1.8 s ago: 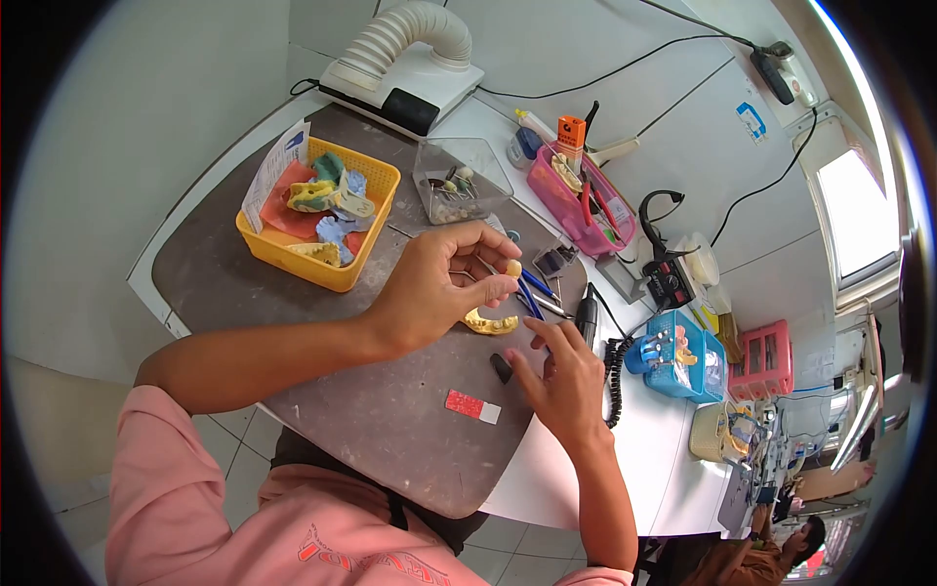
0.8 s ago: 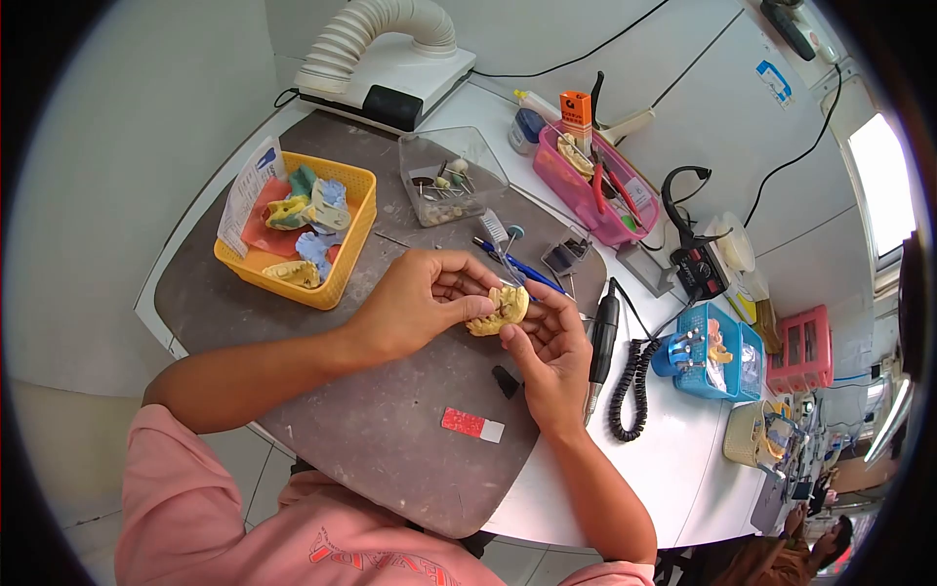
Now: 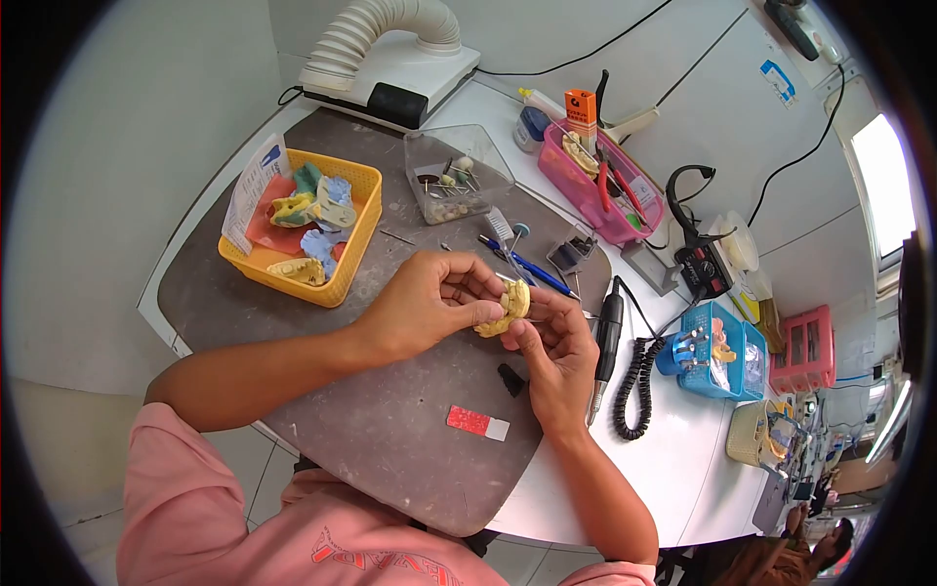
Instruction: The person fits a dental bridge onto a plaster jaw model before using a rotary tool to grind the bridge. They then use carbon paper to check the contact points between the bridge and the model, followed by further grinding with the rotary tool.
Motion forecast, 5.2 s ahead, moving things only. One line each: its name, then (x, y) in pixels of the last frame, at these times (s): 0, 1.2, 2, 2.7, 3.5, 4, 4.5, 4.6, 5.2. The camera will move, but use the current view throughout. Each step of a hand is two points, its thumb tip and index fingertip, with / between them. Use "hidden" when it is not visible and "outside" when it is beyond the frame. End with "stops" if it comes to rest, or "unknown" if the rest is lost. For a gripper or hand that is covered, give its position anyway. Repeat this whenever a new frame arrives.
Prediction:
right hand: (515, 317)/(526, 288) (518, 320)/(529, 290) (500, 327)/(526, 279) (495, 329)/(524, 280) (491, 341)/(521, 280) (489, 354)/(521, 302) (488, 358)/(519, 303) stops

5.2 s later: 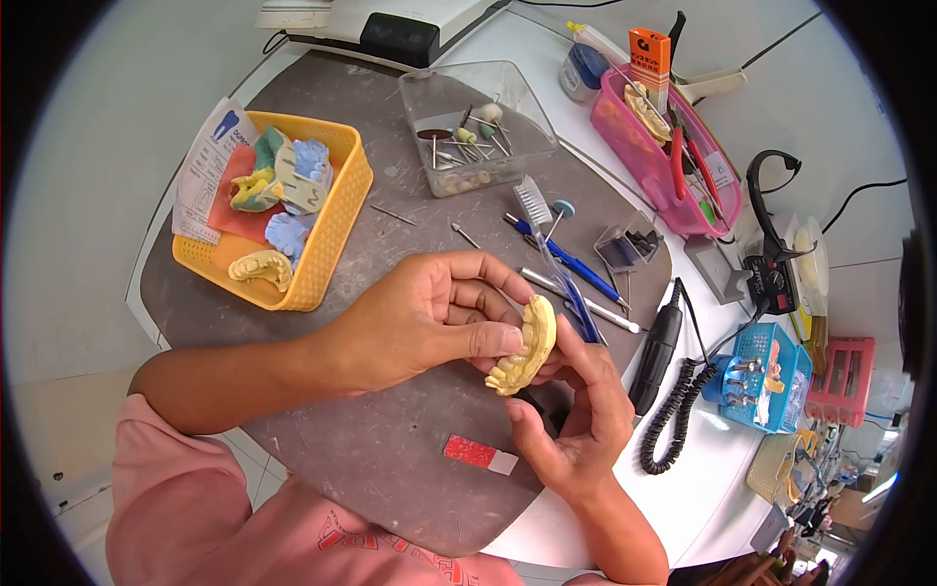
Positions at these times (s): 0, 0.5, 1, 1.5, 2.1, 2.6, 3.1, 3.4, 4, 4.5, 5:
small dental bridge: (527, 338) (529, 337) (528, 341) (529, 343) (528, 344) (528, 345) (521, 351) (517, 354) (510, 360) (506, 357) (500, 356)
black carbon paper piece: (524, 412) (524, 412) (524, 412) (524, 412) (524, 412) (524, 412) (524, 412) (527, 410) (529, 389) (517, 383) (519, 371)
left hand: (513, 338)/(528, 299) (514, 332)/(527, 293) (513, 341)/(527, 298) (514, 345)/(528, 303) (517, 355)/(533, 310) (514, 358)/(526, 310) (508, 371)/(531, 344) (506, 367)/(535, 347) (501, 359)/(529, 341) (497, 354)/(520, 337) (500, 356)/(509, 338)
right hand: (492, 398)/(558, 313) (499, 392)/(561, 304) (497, 392)/(565, 301) (495, 396)/(564, 306) (493, 392)/(566, 312) (497, 388)/(563, 316) (529, 371)/(556, 348) (542, 421)/(553, 403) (535, 399)/(549, 384) (533, 385)/(542, 373) (542, 368)/(561, 359)

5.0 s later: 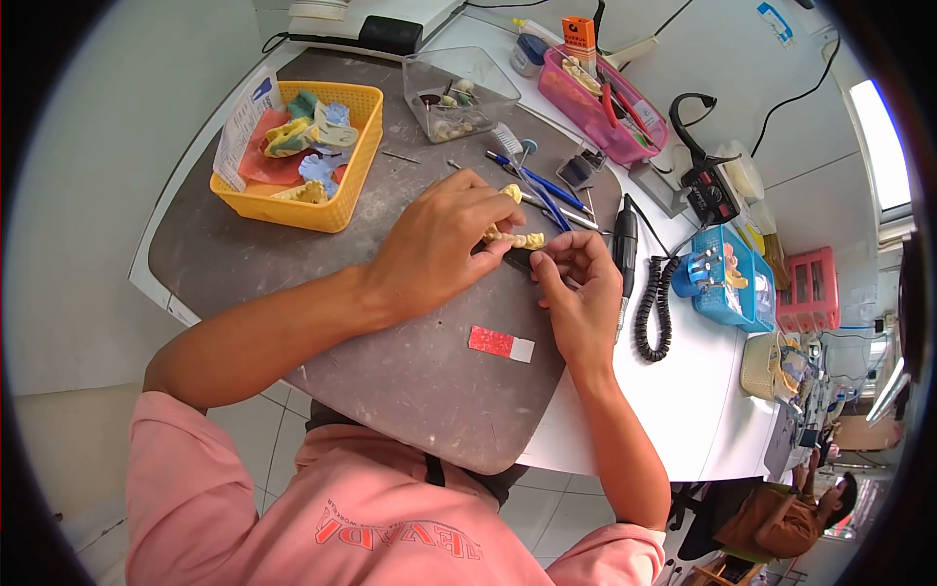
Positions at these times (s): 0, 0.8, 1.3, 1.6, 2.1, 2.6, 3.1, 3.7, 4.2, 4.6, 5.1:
left hand: (503, 239)/(508, 220) (497, 242)/(506, 226) (502, 243)/(503, 230) (499, 242)/(499, 230) (501, 241)/(504, 229) (500, 241)/(500, 229) (500, 241)/(501, 229) (499, 243)/(503, 230) (505, 244)/(512, 232) (501, 253)/(516, 237) (501, 248)/(507, 233)
right hand: (536, 253)/(549, 246) (535, 252)/(548, 250) (532, 257)/(545, 252) (533, 257)/(545, 252) (545, 267)/(548, 257) (531, 264)/(538, 261) (526, 258)/(542, 258) (528, 250)/(546, 259) stops

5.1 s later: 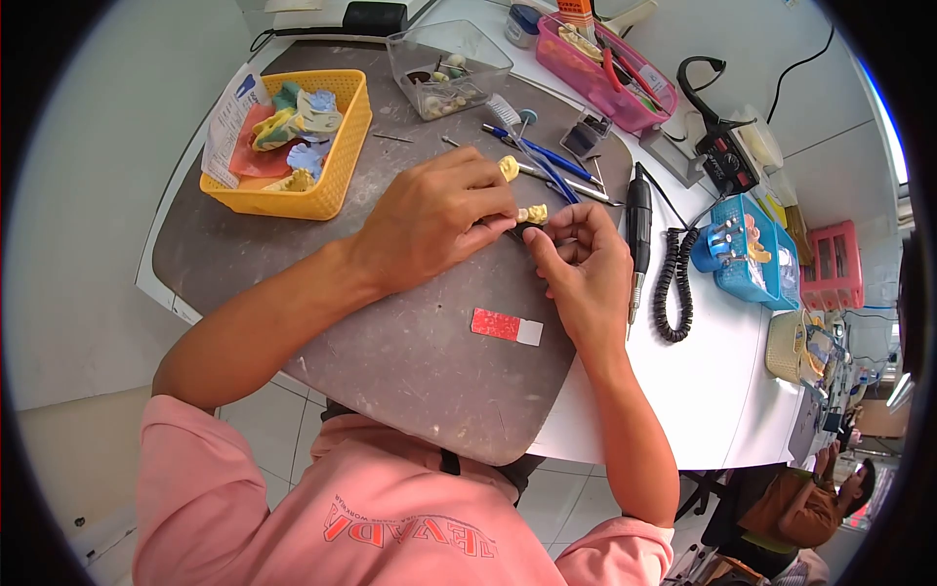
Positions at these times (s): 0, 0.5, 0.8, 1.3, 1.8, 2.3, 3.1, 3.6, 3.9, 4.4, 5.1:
small dental bridge: (520, 215) (519, 216) (518, 214) (519, 215) (515, 213) (511, 212) (530, 230) (542, 242) (543, 248) stops
black carbon paper piece: (526, 230) (523, 231) (521, 231) (522, 231) (522, 232) (532, 258) (547, 255) stops
black corded rotary tool: (638, 233) (638, 233) (638, 233) (638, 233) (638, 233) (638, 233) (653, 225) (691, 335) (634, 352) stops
right hand: (530, 232)/(552, 226) (529, 231)/(549, 225) (531, 230)/(549, 223) (530, 229)/(551, 220) (533, 231)/(552, 222) (544, 248)/(553, 239) (645, 259)/(663, 289) (626, 271)/(616, 268) (560, 296)/(587, 272) (557, 294)/(591, 282) (553, 296)/(586, 284)

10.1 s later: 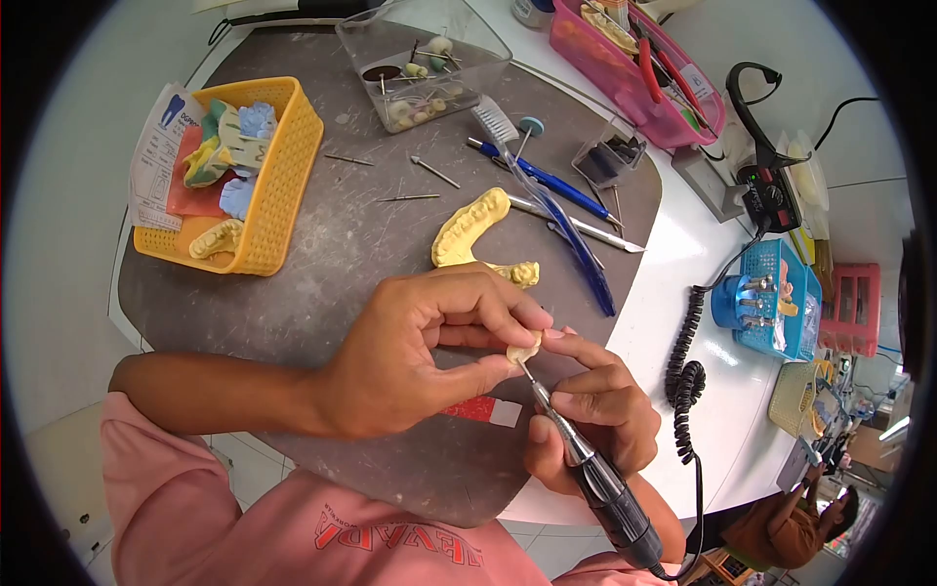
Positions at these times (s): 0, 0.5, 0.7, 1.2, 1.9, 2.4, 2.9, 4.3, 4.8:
black corded rotary tool: (596, 479) (597, 479) (595, 479) (597, 479) (631, 472) (616, 471) stops
left hand: (503, 366)/(521, 341) (505, 367)/(520, 340) (505, 366)/(520, 339) (508, 367)/(522, 339) (505, 338)/(526, 308) (501, 335)/(521, 307) (495, 354)/(510, 323) (500, 363)/(510, 331) (502, 370)/(511, 342)
right hand: (530, 413)/(562, 392) (534, 413)/(568, 393) (533, 414)/(563, 394) (531, 406)/(565, 396) (568, 398)/(600, 378) (555, 389)/(586, 383) (549, 384)/(583, 382) stops

